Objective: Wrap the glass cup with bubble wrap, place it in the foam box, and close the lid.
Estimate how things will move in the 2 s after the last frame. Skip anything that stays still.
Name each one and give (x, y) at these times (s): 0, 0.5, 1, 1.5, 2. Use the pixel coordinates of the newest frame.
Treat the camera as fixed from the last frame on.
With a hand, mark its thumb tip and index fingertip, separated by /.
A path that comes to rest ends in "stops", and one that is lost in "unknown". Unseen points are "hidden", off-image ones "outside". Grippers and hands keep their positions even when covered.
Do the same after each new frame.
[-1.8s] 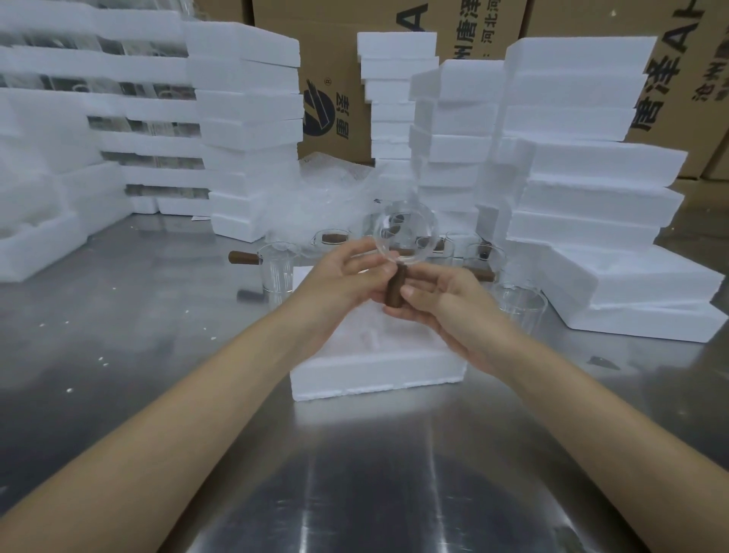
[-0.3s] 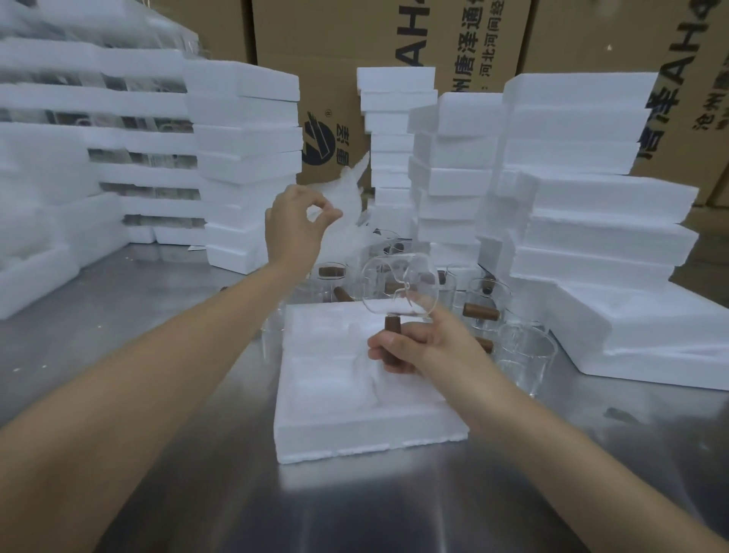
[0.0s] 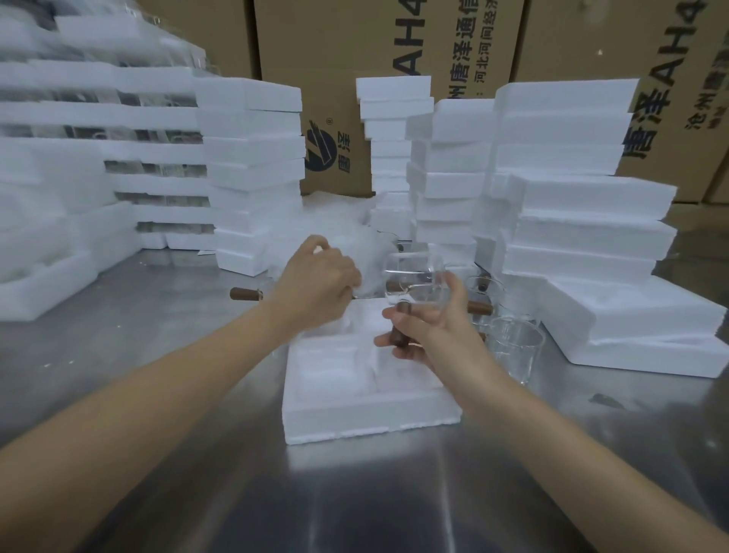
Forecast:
glass cup with wooden handle: (410, 279) (423, 273) (432, 271) (415, 300) (446, 290)
bubble wrap sheet: (345, 249) (351, 261) (358, 266) (382, 271) (408, 259)
left hand: (340, 276)/(352, 283) (302, 273)/(321, 273) (332, 279)/(334, 286) (374, 242)/(370, 253) (443, 320)/(448, 318)
right hand: (388, 312)/(436, 258) (420, 265)/(417, 280) (431, 261)/(414, 268) (424, 298)/(397, 308) (446, 281)/(441, 291)

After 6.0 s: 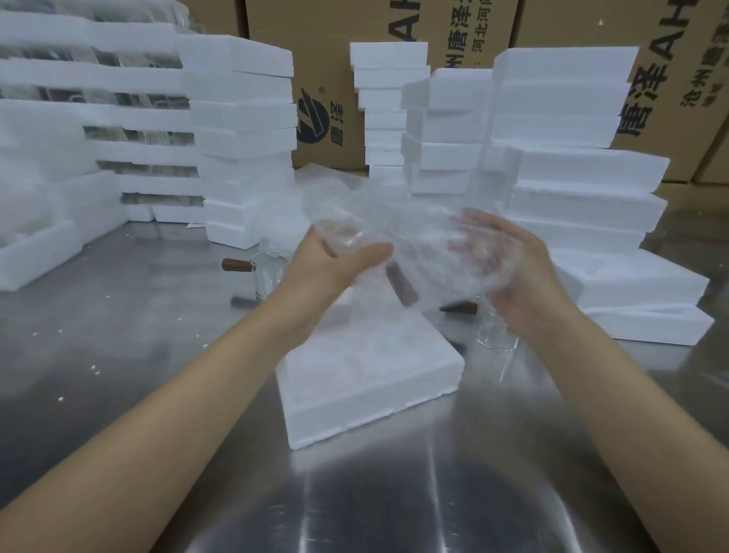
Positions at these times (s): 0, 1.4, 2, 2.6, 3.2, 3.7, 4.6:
glass cup with wooden handle: (362, 234) (378, 257) (403, 277) (389, 254) (399, 258) (349, 258) (370, 271)
bubble wrap sheet: (410, 242) (403, 260) (414, 279) (388, 249) (398, 258) (356, 258) (373, 273)
left hand: (394, 251)/(385, 258) (413, 276)/(414, 252) (437, 323)/(440, 260) (375, 254)/(394, 235) (399, 265)/(413, 242) (340, 253)/(352, 236) (335, 252)/(340, 249)
right hand: (466, 240)/(458, 218) (420, 251)/(410, 260) (410, 277)/(388, 260) (379, 274)/(390, 210) (410, 275)/(408, 234) (360, 294)/(369, 237) (378, 284)/(383, 250)

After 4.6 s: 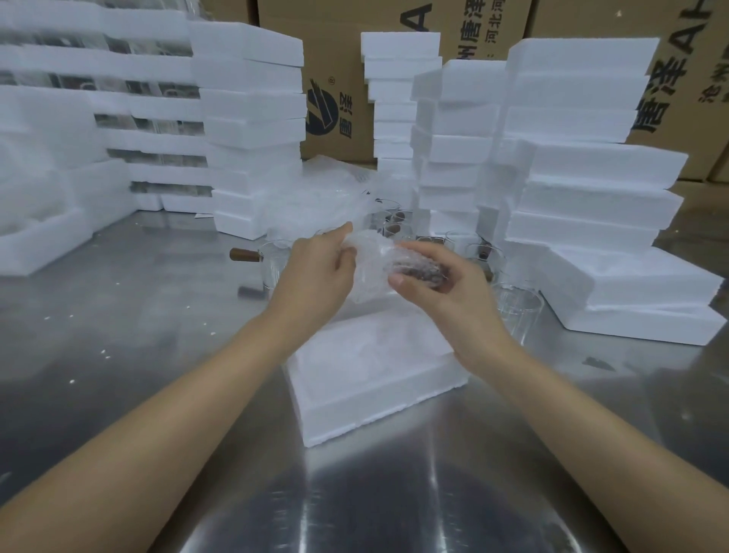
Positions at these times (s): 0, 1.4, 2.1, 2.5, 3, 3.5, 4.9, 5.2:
glass cup with wooden handle: (378, 262) (401, 272) (394, 262) (396, 261) (395, 260) (393, 259) (408, 253) (394, 253)
bubble wrap sheet: (382, 265) (401, 278) (394, 267) (396, 267) (395, 264) (393, 261) (411, 246) (397, 245)
left hand: (344, 242)/(348, 240) (400, 260)/(378, 291) (391, 251)/(374, 256) (398, 253)/(397, 227) (396, 256)/(402, 231) (396, 256)/(380, 198) (401, 225)/(394, 210) (383, 224)/(375, 174)
right hand: (387, 275)/(392, 241) (411, 279)/(402, 258) (393, 265)/(403, 249) (397, 262)/(401, 241) (393, 277)/(398, 246) (397, 283)/(408, 225) (396, 257)/(402, 231) (393, 259)/(386, 238)

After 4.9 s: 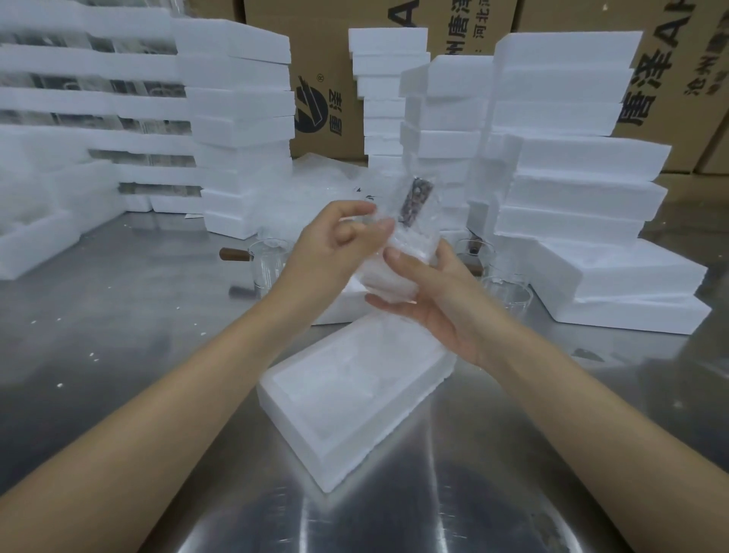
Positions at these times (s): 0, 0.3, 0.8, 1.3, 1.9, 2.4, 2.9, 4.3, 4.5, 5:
glass cup with wooden handle: (396, 249) (382, 249) (375, 251) (393, 235) (393, 245) (369, 241) (375, 260) (358, 298) (360, 299) (369, 298)
bubble wrap sheet: (399, 242) (385, 241) (379, 249) (402, 234) (404, 244) (384, 239) (392, 259) (370, 296) (371, 296) (383, 296)
white foam box base: (355, 393) (355, 393) (355, 393) (355, 393) (355, 393) (355, 393) (369, 341) (370, 330) (379, 323) (379, 323)
left hand: (388, 220)/(381, 206) (371, 220)/(362, 170) (365, 205)/(379, 195) (380, 228)/(367, 206) (357, 216)/(370, 236) (383, 233)/(356, 224) (399, 269)/(360, 258) (385, 304)/(333, 314) (389, 296)/(344, 282) (371, 274)/(372, 247)
right hand: (383, 253)/(391, 227) (380, 255)/(374, 235) (379, 252)/(351, 248) (397, 241)/(379, 232) (378, 263)/(383, 257) (380, 304)/(391, 267) (420, 310)/(424, 295) (420, 303)/(426, 288) stops

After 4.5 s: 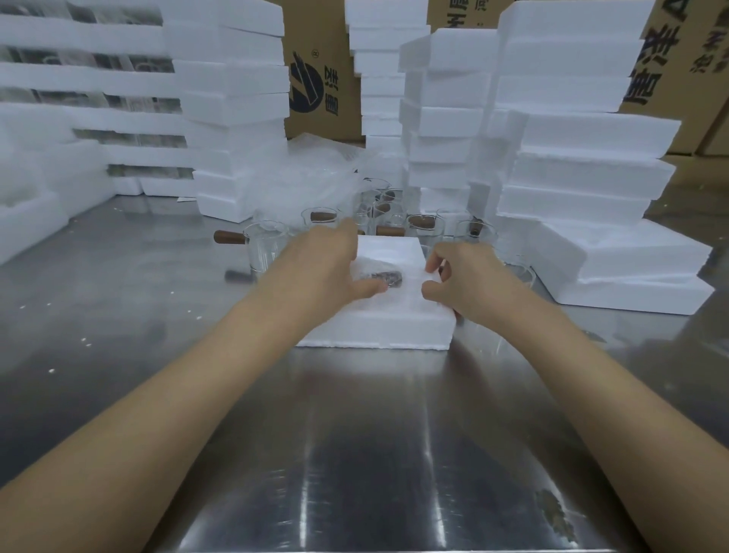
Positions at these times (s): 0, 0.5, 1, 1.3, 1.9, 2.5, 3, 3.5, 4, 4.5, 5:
glass cup with wooden handle: (360, 280) (369, 280) (371, 281) (372, 282) (366, 281) (376, 273) (381, 268) (374, 269) stops
bubble wrap sheet: (371, 277) (383, 278) (382, 280) (384, 281) (378, 279) (388, 269) (392, 265) (382, 267) stops
white foam box lid: (590, 132) (590, 132) (590, 132) (590, 132) (590, 132) (590, 132) (590, 132) (587, 134) (571, 31) (408, 187) (390, 237)
left hand: (390, 278)/(343, 263) (371, 255)/(372, 227) (383, 234)/(364, 203) (393, 246)/(366, 179) (385, 238)/(375, 183) (390, 264)/(391, 207) (402, 274)/(400, 215) (409, 286)/(390, 221) (417, 279)/(390, 207) (371, 227)/(305, 153) (342, 250)/(338, 205)
right hand: (420, 284)/(427, 271) (422, 281)/(428, 270) (422, 280)/(428, 269) (423, 280)/(428, 269) (423, 279)/(428, 270) (489, 203)/(478, 209) (568, 155)/(568, 124) (546, 142)/(580, 120) (579, 6)/outside (464, 188)/(436, 179) (463, 216)/(441, 212)

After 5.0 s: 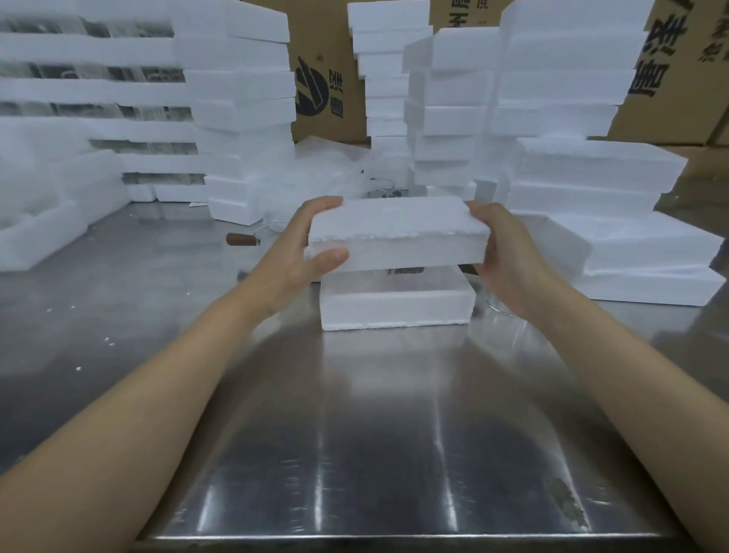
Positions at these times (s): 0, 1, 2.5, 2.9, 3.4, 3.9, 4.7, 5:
white foam box base: (396, 299) (396, 299) (394, 316) (393, 318) (145, 180) (215, 248) (228, 235) (221, 239)
white foam box lid: (398, 233) (397, 258) (393, 264) (394, 264) (119, 143) (202, 218) (221, 207) (216, 208)
white foam tray: (367, 243) (367, 243) (367, 243) (367, 243) (367, 243) (367, 243) (373, 261) (372, 259)
glass cup with wooden handle: (273, 246) (273, 246) (273, 246) (273, 246) (273, 246) (273, 246) (273, 246) (292, 251)
left hand: (351, 248)/(345, 204) (352, 294)/(353, 227) (341, 314)/(343, 226) (337, 316)/(344, 232) (155, 193)/(47, 149) (205, 262)/(163, 224) (189, 229)/(172, 210) (272, 253)/(301, 220)
right hand: (469, 211)/(446, 209) (461, 241)/(430, 222) (432, 247)/(424, 228) (439, 236)/(422, 233) (449, 204)/(423, 213) (421, 247)/(400, 258) (420, 281)/(400, 259) (412, 289)/(390, 272)

